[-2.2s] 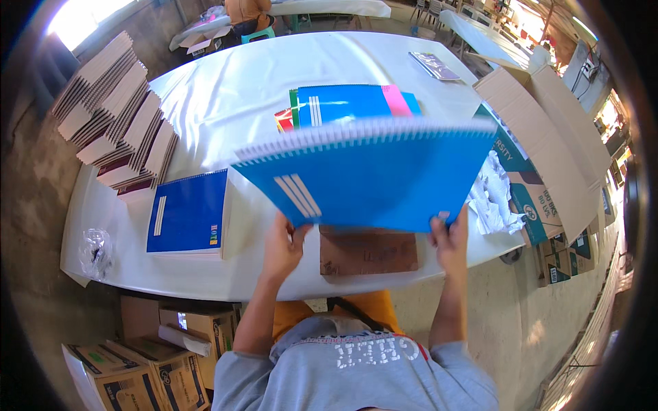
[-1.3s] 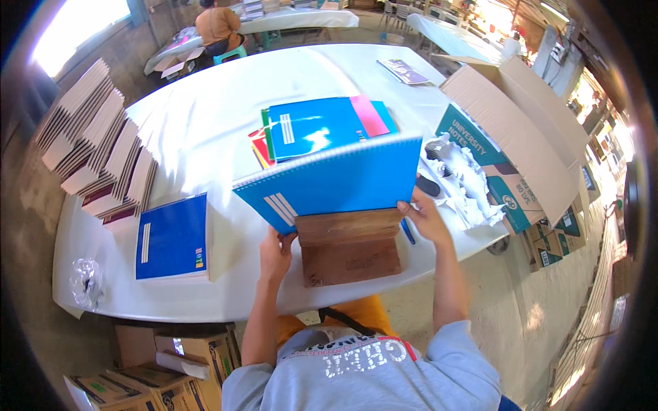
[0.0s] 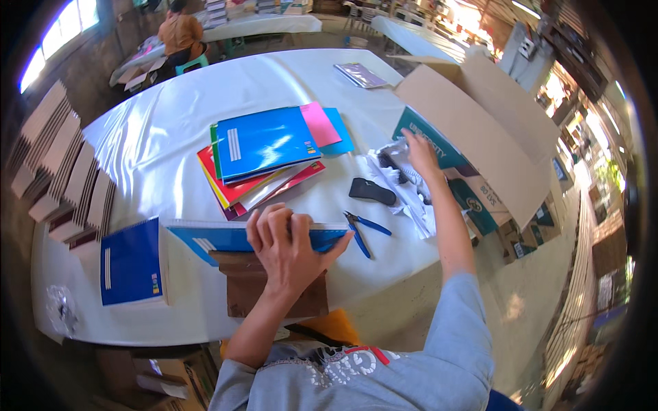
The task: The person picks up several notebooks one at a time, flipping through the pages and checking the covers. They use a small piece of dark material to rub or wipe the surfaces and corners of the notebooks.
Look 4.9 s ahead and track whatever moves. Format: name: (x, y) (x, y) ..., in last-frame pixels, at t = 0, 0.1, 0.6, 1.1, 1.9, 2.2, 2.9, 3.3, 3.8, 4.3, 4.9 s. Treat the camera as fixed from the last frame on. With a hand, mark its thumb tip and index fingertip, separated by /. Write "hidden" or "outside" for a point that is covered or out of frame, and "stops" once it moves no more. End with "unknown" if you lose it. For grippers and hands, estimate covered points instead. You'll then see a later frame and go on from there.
light blue notebook: (247, 236) (246, 238) (251, 238) (244, 240) (246, 246) (243, 245) (232, 254) (241, 253) (235, 255) (237, 254) (250, 254)
small black pad: (372, 191) (372, 191) (372, 191) (372, 191) (372, 191) (372, 191) (372, 191) (367, 178) (406, 270) (380, 281) (330, 203)
spiral binding coil: hidden hidden hidden hidden (341, 239) (343, 241) (357, 280) (353, 281) (359, 281) (349, 286) (341, 271)
brown wooden stand: (272, 285) (272, 285) (272, 285) (272, 285) (272, 285) (272, 285) (260, 280) (244, 277) (235, 289) (226, 297) (239, 308)
left hand: (343, 236)/(307, 226) (342, 233)/(311, 227) (342, 233)/(326, 230) (339, 234)/(320, 233) (336, 249)/(323, 239) (333, 248)/(315, 237) (298, 276)/(288, 263) (326, 278)/(294, 266) (324, 277)/(293, 268) (326, 282)/(283, 232) (271, 254)/(226, 224)
right hand: (411, 146)/(404, 137) (414, 138)/(403, 121) (354, 209)/(347, 199) (341, 220)/(326, 207) (358, 245)/(340, 231) (355, 253)/(341, 237) (360, 228)/(337, 217) (376, 191)/(372, 179) (341, 272)/(328, 263) (336, 255)/(318, 248) (307, 224)/(287, 214)

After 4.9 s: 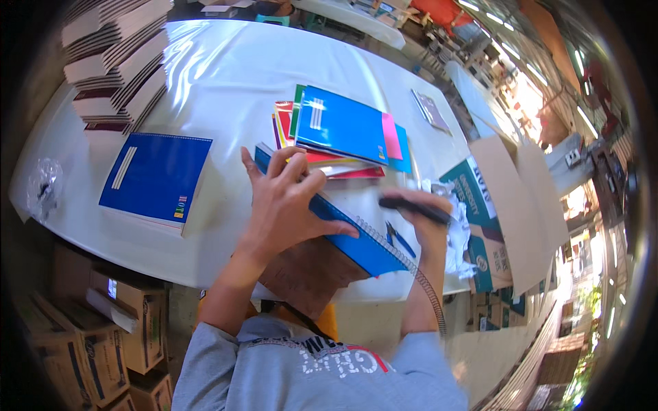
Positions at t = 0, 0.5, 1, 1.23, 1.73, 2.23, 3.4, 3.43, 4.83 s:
light blue notebook: (329, 221) (323, 214) (329, 220) (331, 219) (328, 213) (325, 222) (332, 180) (334, 180) (419, 110)
small black pad: (414, 209) (404, 249) (361, 214) (336, 199) (309, 173) (382, 170) hidden hidden (414, 218)
spiral binding coil: (411, 267) (362, 227) (378, 242) (371, 228) (346, 217) (339, 217) (261, 188) (261, 188) (358, 96)
brown wooden stand: (308, 269) (303, 269) (304, 264) (298, 264) (295, 262) stops
left hand: (349, 229)/(320, 183) (349, 231)/(316, 187) (333, 214)/(300, 173) (333, 212)/(300, 167) (316, 199)/(263, 140) (304, 198)/(255, 156) (240, 109)/(258, 113) (239, 110)/(255, 115) (130, 168)/(124, 158)
right hand: (388, 217)/(379, 201) (384, 215)/(369, 206) (358, 210)/(347, 190) (338, 191)/(325, 173) (320, 174)/(306, 156) (391, 187)/(387, 176) (385, 197)/(401, 149) (386, 198)/(402, 150) (467, 113)/(470, 97)

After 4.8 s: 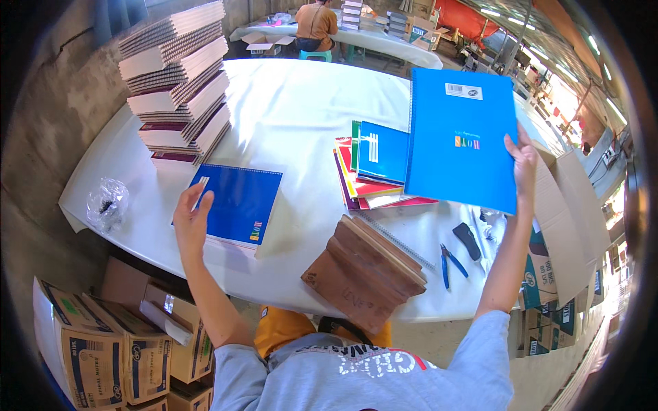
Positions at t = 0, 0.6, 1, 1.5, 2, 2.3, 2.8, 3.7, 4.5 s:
light blue notebook: (463, 139) (396, 163) stops
spiral binding coil: (409, 132) (366, 156) stops
dark blue notebook: (233, 203) (233, 203) (233, 203) (244, 199) (239, 209) (213, 214) (246, 210) (224, 217) (220, 231)
left hand: (211, 194)/(204, 186) (195, 219)/(171, 212) (196, 214)/(179, 209) (206, 226)/(196, 217) (207, 222)/(190, 210) (205, 222)/(187, 209) (197, 216)/(185, 208) (144, 220)/(179, 199) (136, 234)/(169, 205)
right hand: (502, 136)/(504, 119) (426, 165)/(427, 144) (283, 168)/(300, 150) (284, 187)/(287, 183) (272, 208)/(282, 194) (232, 226)/(235, 210) (267, 215)/(273, 204) (285, 224)/(280, 209) (281, 235)/(275, 221)

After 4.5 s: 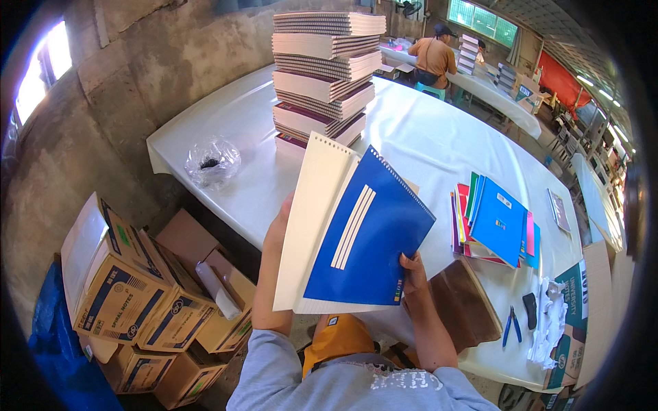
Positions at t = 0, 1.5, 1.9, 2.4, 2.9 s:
dark blue notebook: (365, 234) (381, 245) (383, 228) (396, 218) (440, 330)
green notebook cover: hidden (308, 234) (298, 192) (305, 214) (305, 214)
left hand: (294, 208)/(327, 192) (297, 232)/(338, 185) (288, 185)/(294, 162) (331, 180)/(321, 162) (413, 297)/(419, 261)
right hand: (399, 255)/(394, 241) (396, 265)/(390, 248) (408, 246)/(410, 237) (433, 244)/(446, 221) (452, 352)/(484, 336)

